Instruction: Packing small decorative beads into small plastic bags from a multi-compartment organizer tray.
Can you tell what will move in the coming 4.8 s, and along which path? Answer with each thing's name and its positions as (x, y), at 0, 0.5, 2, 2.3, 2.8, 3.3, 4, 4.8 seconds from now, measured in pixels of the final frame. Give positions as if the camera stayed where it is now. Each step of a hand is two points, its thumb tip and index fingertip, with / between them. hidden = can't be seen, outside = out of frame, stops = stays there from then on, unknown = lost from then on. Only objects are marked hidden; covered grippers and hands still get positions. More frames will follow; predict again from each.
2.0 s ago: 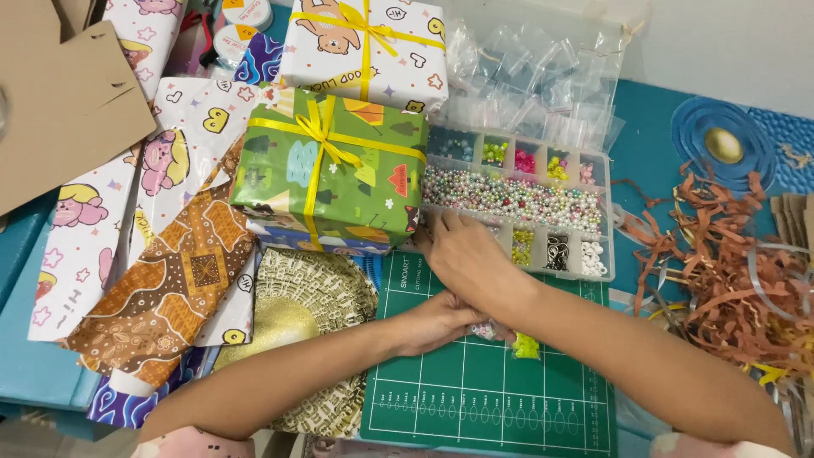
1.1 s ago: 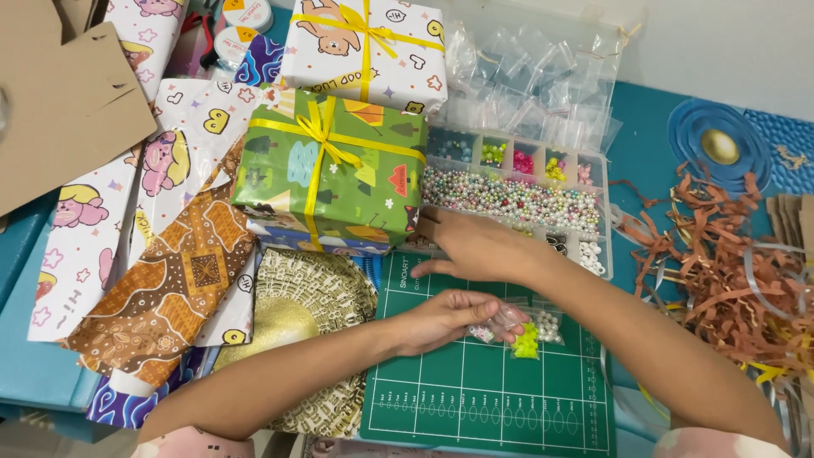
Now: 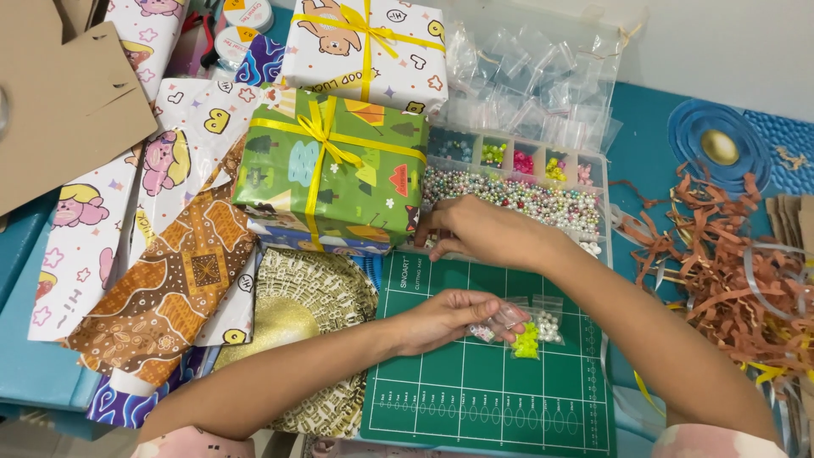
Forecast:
pinch of white letter beads: hidden (428, 227) (528, 304) (538, 293) (533, 287) (525, 289) stops
right hand: (424, 264)/(424, 241) (431, 229)/(422, 226) (529, 305)/(514, 300) (537, 294)/(523, 288) (531, 289)/(518, 278) (520, 292)/(509, 281) (523, 297)/(511, 281) (524, 304)/(510, 289)

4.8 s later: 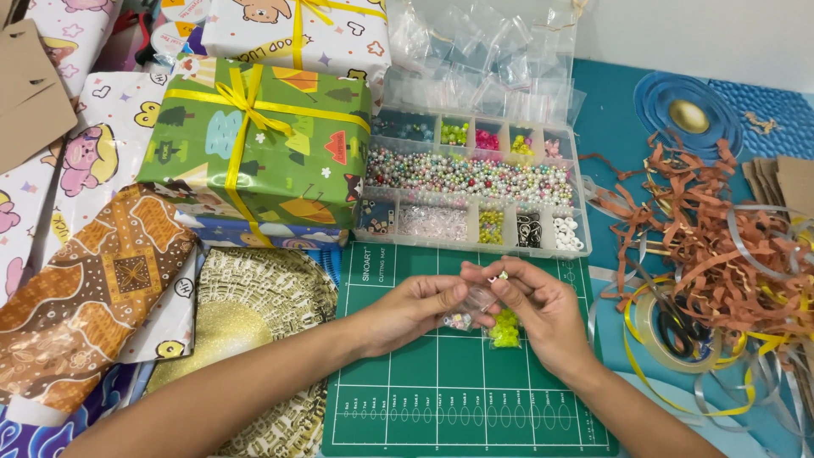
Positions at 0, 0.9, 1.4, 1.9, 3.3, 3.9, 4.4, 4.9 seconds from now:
small plastic bag of letter beads: (467, 310) (467, 312) (468, 310) (468, 311) (467, 310) (468, 312) (489, 297) (467, 313)
left hand: (464, 291)/(493, 302) (464, 292)/(494, 298) (463, 292)/(494, 296) (464, 291)/(492, 300) (467, 294)/(495, 298) (467, 295)/(495, 295) (454, 268)/(485, 255) (439, 264)/(455, 256)
right hand: (495, 287)/(480, 273) (493, 297)/(477, 277) (492, 295)/(477, 275) (493, 295)/(470, 266) (492, 289)/(459, 269) (495, 292)/(461, 268) (502, 297)/(509, 290) (467, 309)/(472, 302)

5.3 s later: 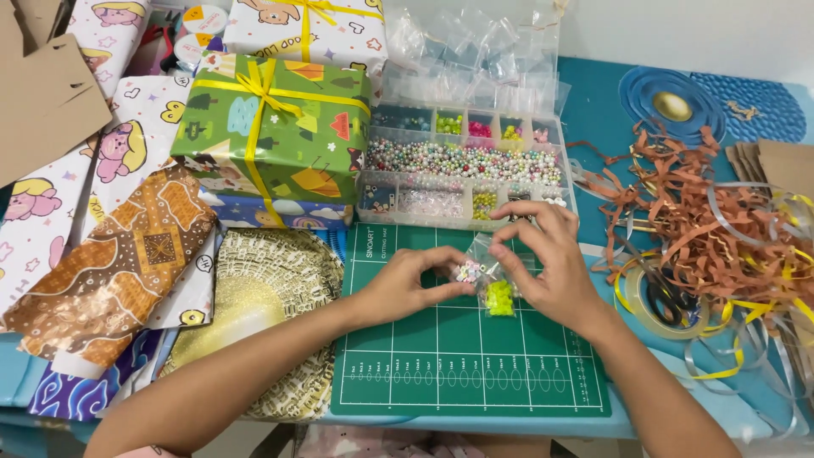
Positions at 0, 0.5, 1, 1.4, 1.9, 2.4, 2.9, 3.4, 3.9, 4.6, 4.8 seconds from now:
small plastic bag of letter beads: (474, 265) (464, 287) (456, 281) stops
left hand: (471, 295)/(472, 267) (463, 261)/(483, 262) (452, 252)/(477, 259) (455, 256)/(481, 263) (456, 255)/(481, 264) (455, 256)/(481, 267) (453, 252)/(477, 264) (454, 252)/(480, 265) (455, 257)/(477, 268) (452, 250)/(476, 261) (451, 251)/(476, 264)
right hand: (494, 243)/(495, 250) (477, 267)/(477, 269) (442, 207)/(429, 197) (384, 183)/(388, 191) (370, 205)/(385, 197) (360, 205)/(376, 204) (371, 215)/(382, 206) (375, 211)/(385, 210) (394, 229)/(410, 217) (389, 227)/(385, 212) (386, 226)/(384, 212)

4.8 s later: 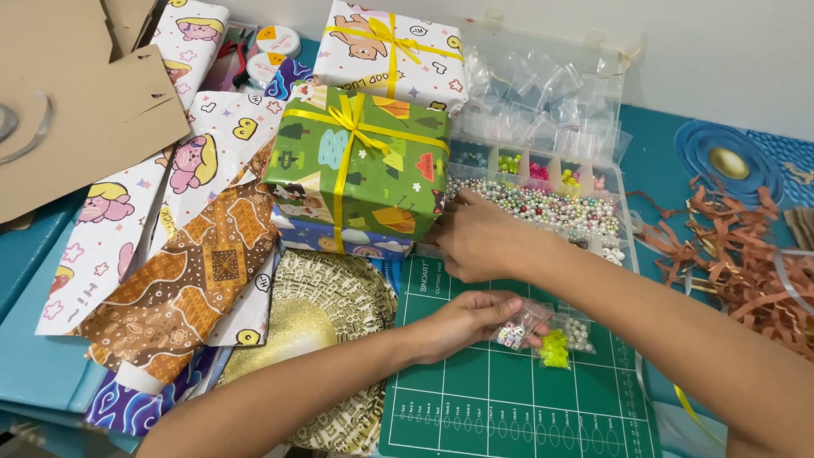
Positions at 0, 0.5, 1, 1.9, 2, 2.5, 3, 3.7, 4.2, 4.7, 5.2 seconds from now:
small plastic bag of letter beads: (519, 328) (518, 327) (518, 327) (519, 325) (519, 324) (526, 321) (540, 311) stops
pinch of white letter beads: hidden hidden hidden hidden hidden (521, 225) (571, 277) (568, 291) (578, 287) (565, 291) (569, 290)
left hand: (519, 299)/(541, 314) (518, 298)/(543, 310) (520, 297)/(545, 310) (520, 303)/(545, 309) (519, 301)/(546, 309) (524, 292)/(550, 300) (541, 289)/(565, 295) (545, 292)/(568, 300) stops
right hand: (445, 263)/(442, 247) (444, 269)/(448, 247) (442, 256)/(446, 248) (444, 249)/(436, 243) (445, 247)/(438, 242) (523, 231)/(519, 224) (567, 275)/(561, 264) (577, 289)/(565, 279) (574, 289)/(569, 272) (566, 293)/(557, 278) (571, 292)/(557, 274)

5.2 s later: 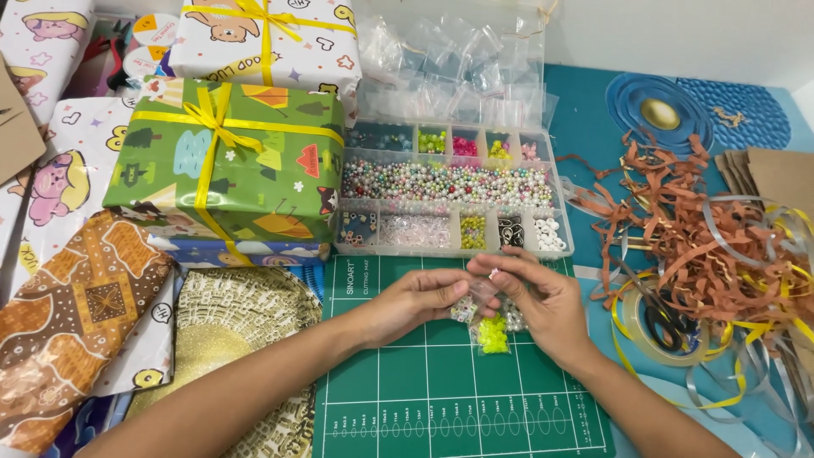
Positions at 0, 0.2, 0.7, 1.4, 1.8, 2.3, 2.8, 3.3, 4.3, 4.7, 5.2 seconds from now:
small plastic bag of letter beads: (471, 303) (471, 304) (470, 303) (472, 299) (489, 295) (471, 305) (481, 286) (478, 295) (513, 310) (508, 301) (463, 313)
left hand: (470, 282)/(495, 284) (471, 284)/(496, 286) (470, 285)/(492, 282) (464, 287)/(493, 290) (452, 281)/(471, 266) (436, 271)/(453, 262) (489, 336)/(494, 286) (489, 318)/(494, 312) (446, 271)/(457, 253) (443, 270)/(456, 254) (455, 277)/(460, 260)
right hand: (494, 276)/(480, 258) (493, 275)/(476, 257) (493, 278)/(467, 262) (497, 289)/(473, 269) (505, 293)/(506, 283) (476, 310)/(473, 304) (511, 275)/(501, 273) (498, 288)/(489, 280) (524, 278)/(507, 267) (507, 299)/(493, 276) (496, 168)/(498, 165)

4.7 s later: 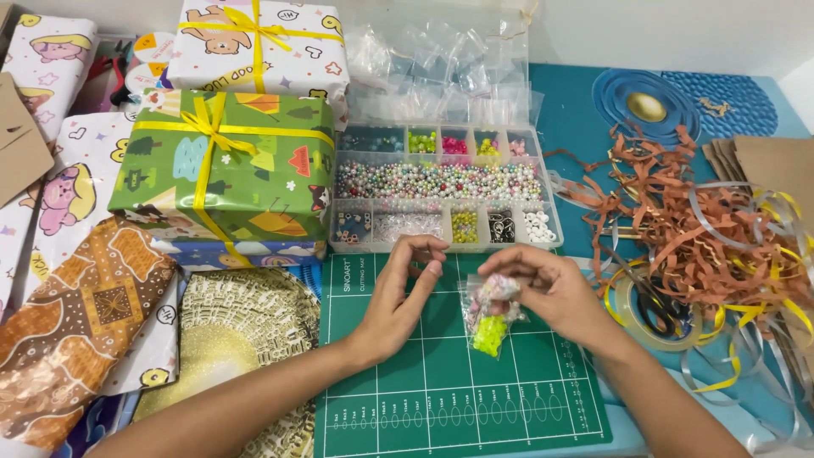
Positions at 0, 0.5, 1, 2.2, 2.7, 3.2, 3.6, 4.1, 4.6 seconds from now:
small plastic bag of letter beads: (497, 290) (454, 307) stops
empty clear plastic bag: hidden hidden hidden (453, 306) (450, 300) (452, 297) (455, 297) (460, 291) (459, 290)
left hand: (432, 262)/(444, 246) (445, 269)/(449, 252) (445, 268)/(454, 260) (458, 284)/(482, 286) (456, 281)/(482, 282) (458, 288)/(481, 286) (461, 319)/(478, 301) (452, 270)/(477, 274) (453, 271)/(480, 273)
right hand: (496, 289)/(482, 267) (482, 164)/(485, 161) (390, 99)/(441, 111) (476, 284)/(469, 276) (479, 277)/(474, 272) (506, 265)/(472, 274) (471, 324)/(452, 328) (535, 220)/(516, 216) (496, 245)/(495, 236)

